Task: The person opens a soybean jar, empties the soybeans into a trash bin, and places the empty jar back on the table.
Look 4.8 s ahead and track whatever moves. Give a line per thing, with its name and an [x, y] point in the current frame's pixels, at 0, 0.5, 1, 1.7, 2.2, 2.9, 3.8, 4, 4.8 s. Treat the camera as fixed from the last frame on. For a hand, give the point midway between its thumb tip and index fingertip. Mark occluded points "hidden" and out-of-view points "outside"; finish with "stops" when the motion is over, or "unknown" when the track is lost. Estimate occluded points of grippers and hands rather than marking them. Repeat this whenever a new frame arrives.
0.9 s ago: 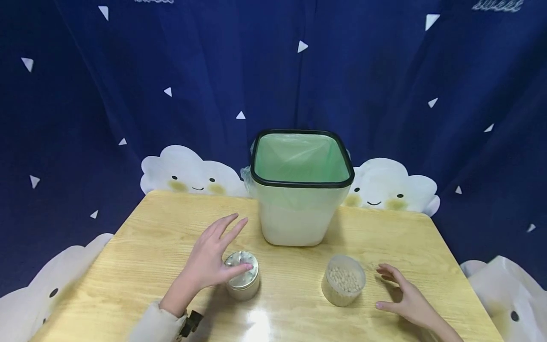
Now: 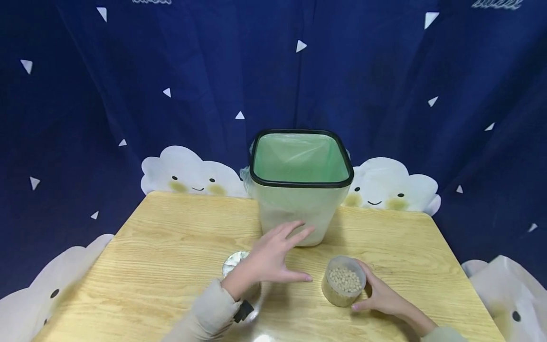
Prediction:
clear plastic soybean jar: [344, 282] [344, 282] [353, 271] [349, 277] stops
clear round plastic lid: [346, 275] [345, 275] [353, 265] [338, 275] [336, 275] [330, 272] stops
left hand: [315, 252] [331, 257] [334, 260] [347, 274] [347, 275] [341, 267] stops
right hand: [353, 280] [345, 279] [352, 269] [348, 276] [346, 277] [341, 273] [343, 273] stops

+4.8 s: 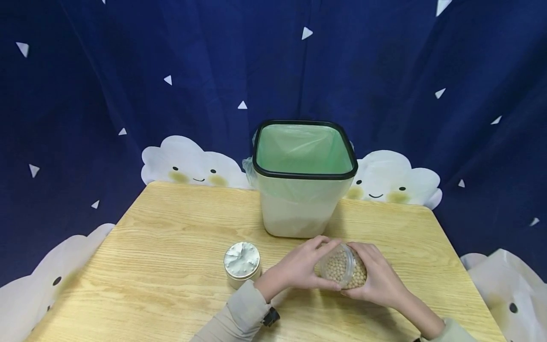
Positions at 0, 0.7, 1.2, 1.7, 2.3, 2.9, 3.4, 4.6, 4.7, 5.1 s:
clear plastic soybean jar: [347, 268] [346, 267] [348, 267] [348, 263] [358, 260] [365, 259] stops
clear round plastic lid: [332, 265] [331, 264] [333, 263] [331, 260] [314, 255] [304, 269] [302, 275] stops
left hand: [343, 264] [343, 261] [344, 267] [341, 255] [324, 254] [312, 268] [311, 267] [292, 209] [289, 202] [274, 171]
right hand: [346, 268] [345, 267] [346, 266] [346, 264] [359, 262] [366, 262] stops

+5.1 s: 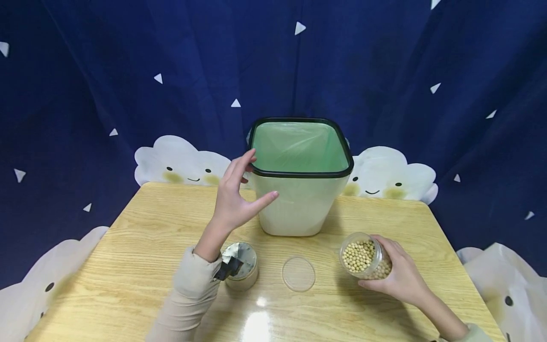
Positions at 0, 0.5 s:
left hand: [268, 171] [265, 149]

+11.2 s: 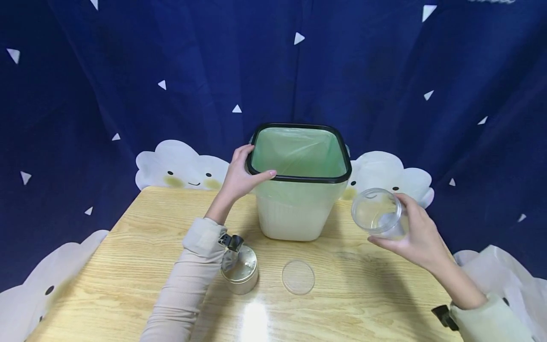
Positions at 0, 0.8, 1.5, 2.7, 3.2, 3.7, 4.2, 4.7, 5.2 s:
clear plastic soybean jar: [379, 214] [366, 244] [356, 262] stops
right hand: [385, 217] [369, 244] [359, 258] [372, 255] [360, 245] [314, 246] [290, 249] [274, 255] [266, 257]

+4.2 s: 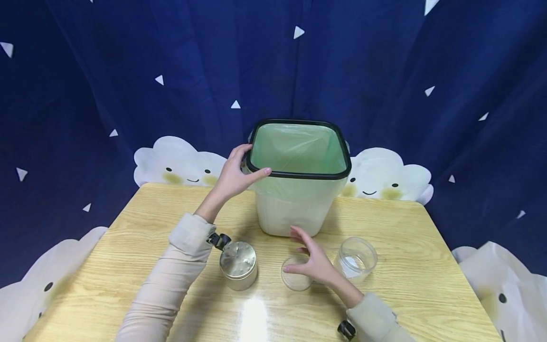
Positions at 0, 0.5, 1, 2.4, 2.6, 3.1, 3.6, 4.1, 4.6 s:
jar with silver metal lid: [238, 265] [238, 265] [238, 265] [240, 266] [240, 266] [250, 264] [267, 255] [274, 253] [276, 252]
left hand: [262, 158] [254, 161] [243, 184] [217, 233] [217, 233] [231, 238] [250, 242] [275, 252] [280, 251]
right hand: [289, 247] [274, 252] [266, 254] [241, 265] [241, 266] [251, 265] [268, 257] [275, 254] [276, 254]

